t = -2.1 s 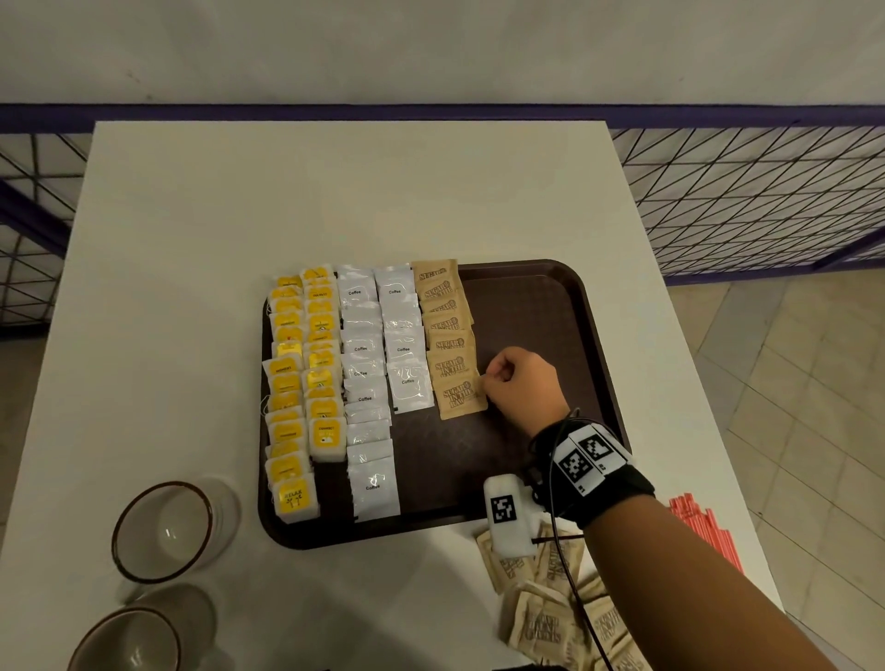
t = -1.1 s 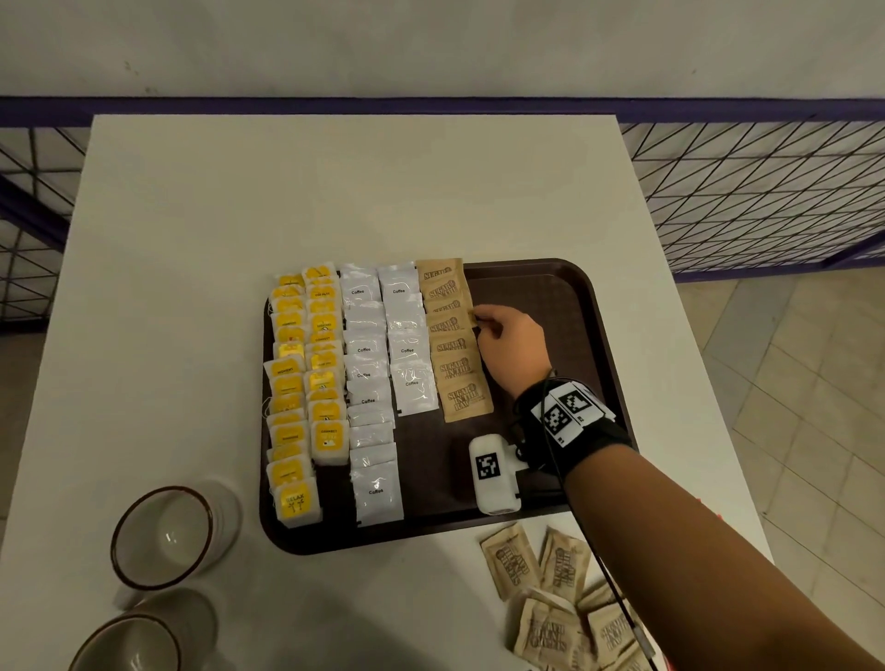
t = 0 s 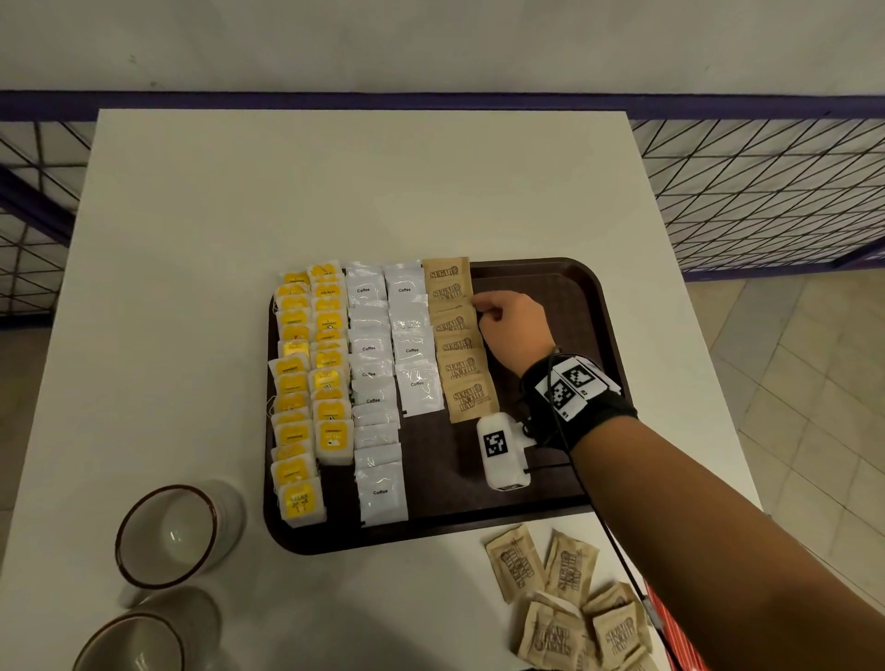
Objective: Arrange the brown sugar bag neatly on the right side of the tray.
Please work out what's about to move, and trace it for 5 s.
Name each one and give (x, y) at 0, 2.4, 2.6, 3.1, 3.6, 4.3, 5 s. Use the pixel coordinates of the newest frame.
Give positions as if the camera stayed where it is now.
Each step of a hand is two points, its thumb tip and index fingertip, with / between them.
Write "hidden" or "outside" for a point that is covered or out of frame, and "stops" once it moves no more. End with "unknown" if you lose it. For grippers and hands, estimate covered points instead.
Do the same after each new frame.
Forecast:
brown sugar packet: (514, 562) (514, 562) (514, 562) (525, 563) (516, 573) (496, 628) hidden
brown sugar packet: (570, 566) (570, 566) (570, 566) (560, 568) (590, 559) (510, 648) hidden

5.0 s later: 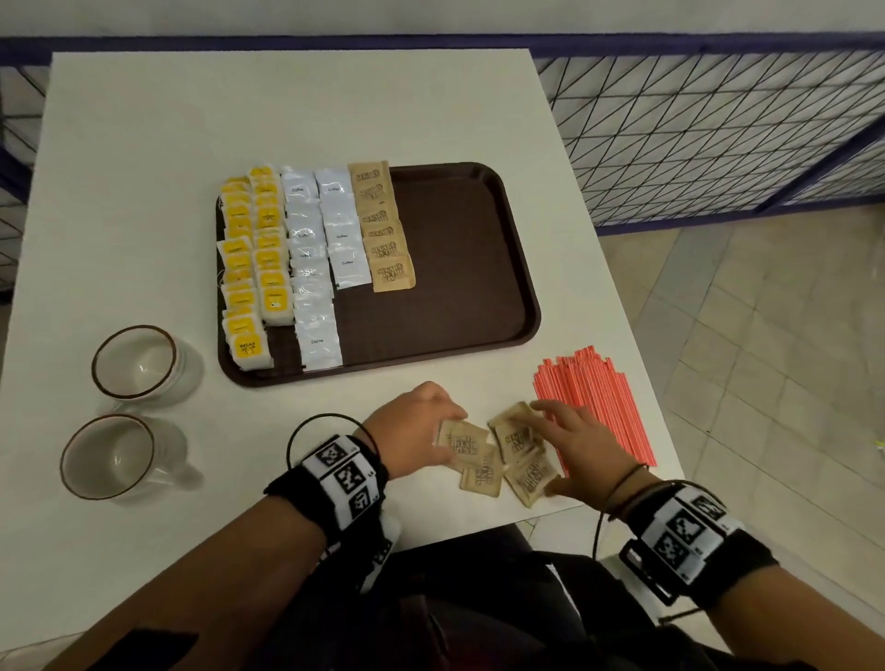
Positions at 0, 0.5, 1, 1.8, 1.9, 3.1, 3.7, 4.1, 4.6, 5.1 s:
bunch of brown sugar packets: (498, 454) (471, 438) (423, 380) (361, 362) (356, 356) (358, 321) (371, 311) (366, 307) (356, 312) (354, 304)
left hand: (459, 455)/(466, 413) (443, 426)/(439, 414) (382, 387)/(381, 376) (334, 328)/(369, 319) (325, 323)/(356, 311) (348, 303)/(351, 272) (373, 315)/(373, 298) (328, 280)/(364, 276) (337, 314)/(330, 270) (354, 288)/(356, 288)
right hand: (540, 486)/(515, 415) (495, 451)/(482, 396) (459, 376)/(452, 353) (369, 374)/(373, 364) (366, 368)/(368, 355) (372, 315)/(365, 306) (384, 292)/(386, 290) (390, 292)/(401, 283) (409, 286)/(405, 267) (394, 279)/(387, 275)

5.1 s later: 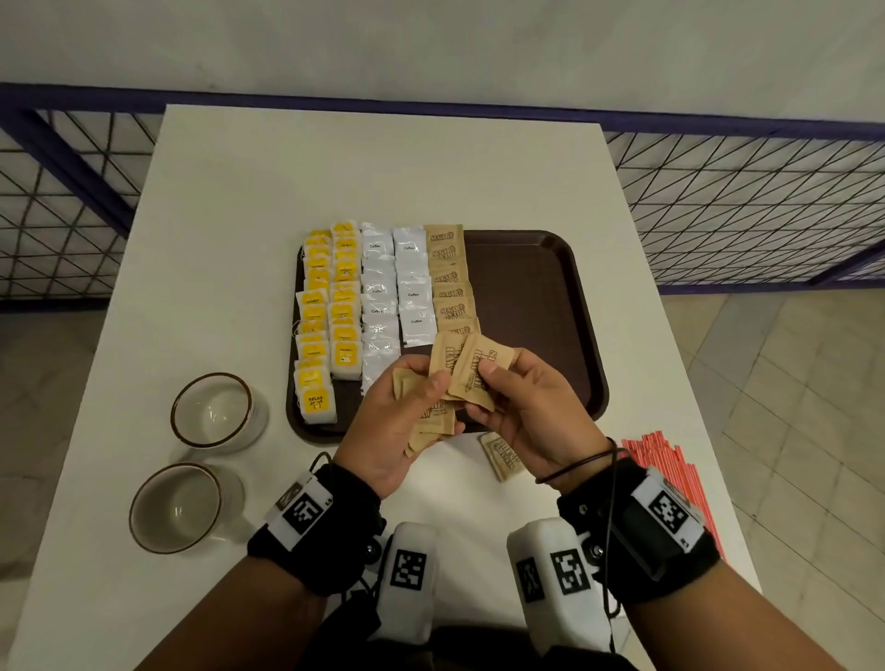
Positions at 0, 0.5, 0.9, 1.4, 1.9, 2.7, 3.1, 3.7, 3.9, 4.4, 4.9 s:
bunch of brown sugar packets: (448, 387) (444, 389) (447, 431) (433, 422) (425, 444) (414, 448) (387, 467) (377, 447) (389, 428) (415, 393) (409, 392)
brown sugar packet: (501, 457) (501, 457) (501, 457) (501, 457) (501, 457) (501, 457) (505, 451) (495, 430) (468, 418) (433, 394) (420, 402)
left hand: (447, 369)/(445, 366) (433, 368)/(442, 362) (397, 362)/(460, 374) (390, 356)/(455, 359) (391, 366)/(447, 368) (454, 430)/(455, 380) (413, 463)/(415, 423) (403, 438)/(405, 411) (415, 412)/(414, 392) (448, 420)/(438, 383) (416, 379)/(416, 346)
right hand: (485, 361)/(478, 356) (473, 376)/(469, 376) (464, 411)/(459, 414) (416, 465)/(416, 372) (433, 464)/(407, 406) (410, 443)/(411, 422) (528, 435)/(544, 428) (503, 433)/(507, 425) (482, 423)/(490, 420) (440, 412)/(436, 390) (431, 417)/(433, 405)

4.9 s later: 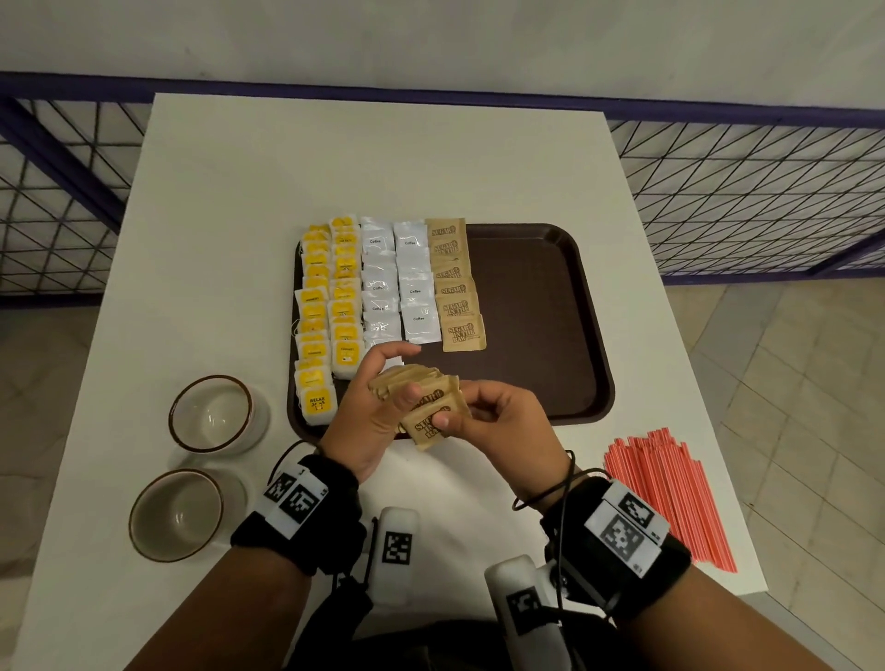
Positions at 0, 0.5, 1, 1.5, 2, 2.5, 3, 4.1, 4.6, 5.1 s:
bunch of brown sugar packets: (415, 396) (419, 390) (428, 384) (482, 377) (482, 366) hidden hidden (428, 363) (492, 314) (509, 245)
brown sugar packet: (434, 419) (431, 412) (442, 405) (493, 391) (495, 380) (481, 385) (471, 396) stops
left hand: (424, 385)/(421, 347) (400, 377)/(428, 329) (387, 365)/(418, 326) (448, 349)/(455, 358) (452, 332)/(453, 340) (454, 327)/(454, 332) (456, 327)/(455, 335) (447, 352)/(455, 338) (478, 278)/(491, 269) (485, 214)/(502, 217)
right hand: (437, 420)/(439, 409) (433, 411)/(436, 393) (446, 406)/(453, 393) (492, 389)/(495, 381) (490, 371)/(494, 369) (477, 375)/(491, 375) (486, 389)/(498, 382) (492, 365)/(487, 355) (498, 313)/(488, 303) (513, 244)/(512, 241)

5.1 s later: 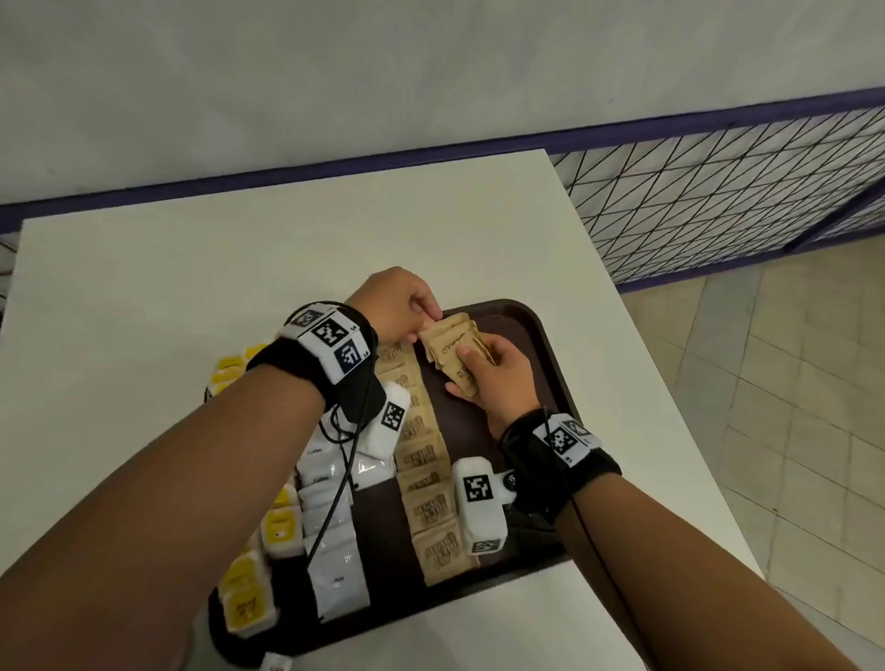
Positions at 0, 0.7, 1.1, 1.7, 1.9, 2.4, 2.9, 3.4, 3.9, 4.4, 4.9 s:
bunch of brown sugar packets: (458, 347) (459, 348) (456, 354) (449, 356) (450, 357) (464, 367) (463, 390) (455, 395) (456, 397) (447, 380) (447, 380)
left hand: (422, 320)/(442, 321) (407, 290)/(425, 296) (421, 322)/(433, 324) (407, 313)/(423, 321) (406, 315)/(422, 323) (447, 331)/(449, 337) (442, 361)/(451, 362) (437, 363)/(450, 365) (438, 357)/(456, 362) (379, 393)/(385, 377) (364, 425)/(370, 411)
right hand: (462, 346)/(461, 340) (464, 343)/(463, 340) (464, 350)/(465, 348) (460, 357)/(462, 351) (464, 358)/(466, 356) (480, 363)/(481, 359) (487, 396)/(482, 389) (479, 393)/(477, 395) (486, 400)/(486, 398) (479, 371)/(468, 359) (476, 367)/(465, 362)

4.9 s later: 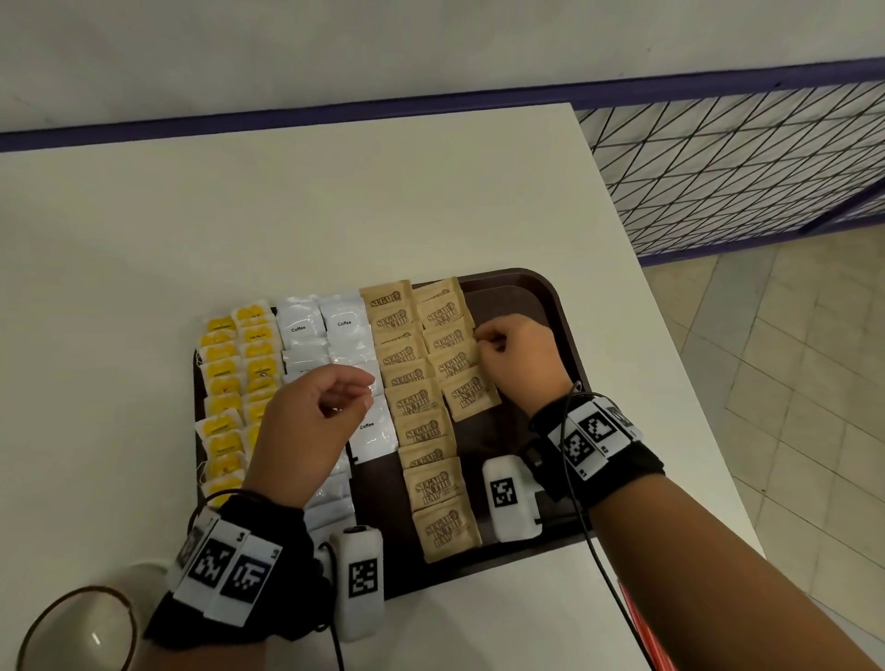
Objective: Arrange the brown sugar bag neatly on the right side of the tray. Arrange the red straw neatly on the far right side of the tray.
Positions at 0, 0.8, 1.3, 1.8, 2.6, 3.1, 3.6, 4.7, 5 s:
left hand: (367, 395)/(374, 380) (375, 420)/(388, 409) unknown
right hand: (487, 338)/(475, 333) (495, 328)/(486, 297) unknown

